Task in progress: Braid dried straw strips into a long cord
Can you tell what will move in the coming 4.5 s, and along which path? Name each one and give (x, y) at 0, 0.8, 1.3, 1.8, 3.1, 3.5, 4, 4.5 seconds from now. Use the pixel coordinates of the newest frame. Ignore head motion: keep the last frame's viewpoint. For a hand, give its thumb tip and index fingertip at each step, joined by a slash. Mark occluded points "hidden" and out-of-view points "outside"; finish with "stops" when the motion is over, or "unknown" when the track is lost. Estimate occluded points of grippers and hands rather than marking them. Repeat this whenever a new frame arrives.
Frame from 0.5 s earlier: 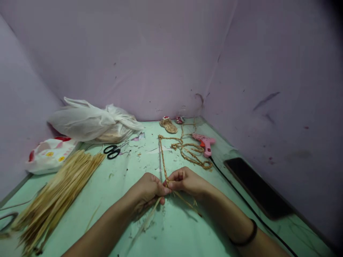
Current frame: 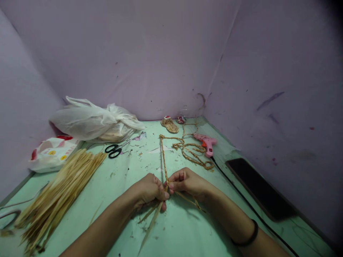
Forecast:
left hand: (168, 198)/(164, 199) (165, 214)/(164, 218) (167, 182)/(165, 174) (169, 187)/(168, 194) (169, 191)/(165, 195) (163, 195)/(164, 201) (167, 201)/(169, 210) (163, 180)/(165, 181)

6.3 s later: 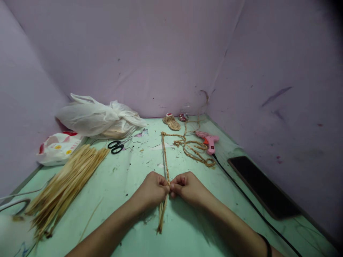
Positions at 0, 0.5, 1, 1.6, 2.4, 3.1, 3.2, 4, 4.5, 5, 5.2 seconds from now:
left hand: (167, 191)/(167, 196) (163, 191)/(160, 199) (174, 207)/(173, 211) (170, 189)/(167, 193) (164, 195)/(166, 195) (167, 195)/(165, 199) (165, 196)/(164, 201) unknown
right hand: (171, 188)/(171, 194) (171, 190)/(170, 193) (169, 189)/(171, 190) (169, 189)/(171, 192) (169, 203)/(170, 210) (170, 190)/(171, 197) (169, 191)/(172, 196) (164, 190)/(172, 196) stops

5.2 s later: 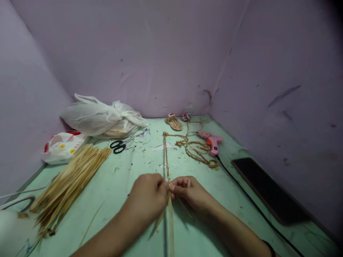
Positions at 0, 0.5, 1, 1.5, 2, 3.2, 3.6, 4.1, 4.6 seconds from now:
dried straw strip: hidden hidden hidden hidden (124, 196) (155, 214) (154, 214) (138, 212) (137, 218)
left hand: (169, 187)/(169, 194) (168, 187)/(174, 196) (115, 151)/(115, 155) (101, 161)/(102, 161) (138, 180)/(134, 180) (166, 196)/(164, 195) (168, 190)/(161, 190) (158, 190)/(158, 193) (155, 192)/(158, 196)

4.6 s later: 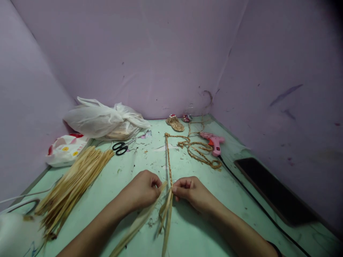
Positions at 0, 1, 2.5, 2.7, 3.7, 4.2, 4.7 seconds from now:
dried straw strip: (141, 220) (154, 224) (202, 222) (203, 223) (197, 225) (201, 229) (205, 229)
left hand: (158, 193)/(161, 198) (167, 199)/(166, 207) (180, 188)/(172, 197) (176, 192)/(169, 196) (174, 191)/(169, 193) (175, 194)/(171, 197) (172, 197)/(172, 199)
right hand: (171, 190)/(173, 197) (170, 191)/(173, 198) (170, 191)/(176, 195) (171, 189)/(177, 196) (171, 195)/(173, 193) (176, 195)/(174, 194) (181, 210)/(175, 207)

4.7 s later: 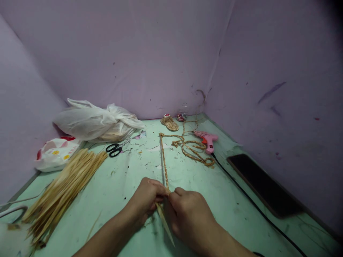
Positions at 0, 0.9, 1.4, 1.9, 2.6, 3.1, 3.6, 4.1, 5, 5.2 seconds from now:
dried straw strip: (197, 226) (204, 227) (179, 233) (185, 234) (189, 218) (192, 209) (195, 214) (196, 215) (209, 223) (194, 222)
left hand: (165, 196)/(166, 198) (167, 196)/(168, 200) (164, 201)/(160, 213) (161, 183)/(161, 186) (162, 199)/(161, 202) (166, 198)/(164, 202) (167, 199)/(165, 204) (169, 198)/(165, 203) (167, 197)/(164, 202) (165, 198)/(164, 201)
right hand: (175, 209)/(169, 207) (164, 190)/(168, 200) (165, 193)/(167, 197) (160, 189)/(168, 198) (172, 197)/(172, 202) (193, 215)/(196, 216) (200, 220)/(208, 231) (200, 222)/(208, 233) (181, 189)/(173, 186) (173, 196)/(168, 201)

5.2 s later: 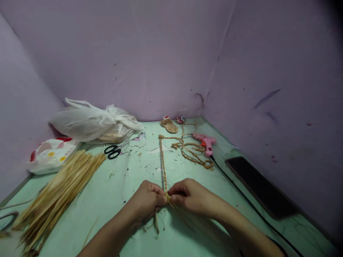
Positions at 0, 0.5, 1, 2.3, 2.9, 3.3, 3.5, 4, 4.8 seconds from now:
dried straw strip: (196, 226) (188, 233) (179, 242) (152, 237) (151, 238) (143, 242) (146, 246) (138, 250) (124, 255)
left hand: (166, 202)/(165, 205) (167, 203)/(167, 207) (164, 205)/(166, 206) (166, 201)/(163, 205) (163, 203)/(161, 206) (158, 203)/(154, 208) (155, 206)/(152, 215) (173, 223)/(172, 223) (160, 209)/(163, 212)
right hand: (174, 199)/(168, 205) (176, 199)/(172, 205) (174, 207)/(172, 214) (174, 182)/(173, 188) (170, 201)/(168, 208) (163, 199)/(166, 202) (161, 200)/(164, 204) (162, 199)/(166, 202) (172, 206)/(172, 213)

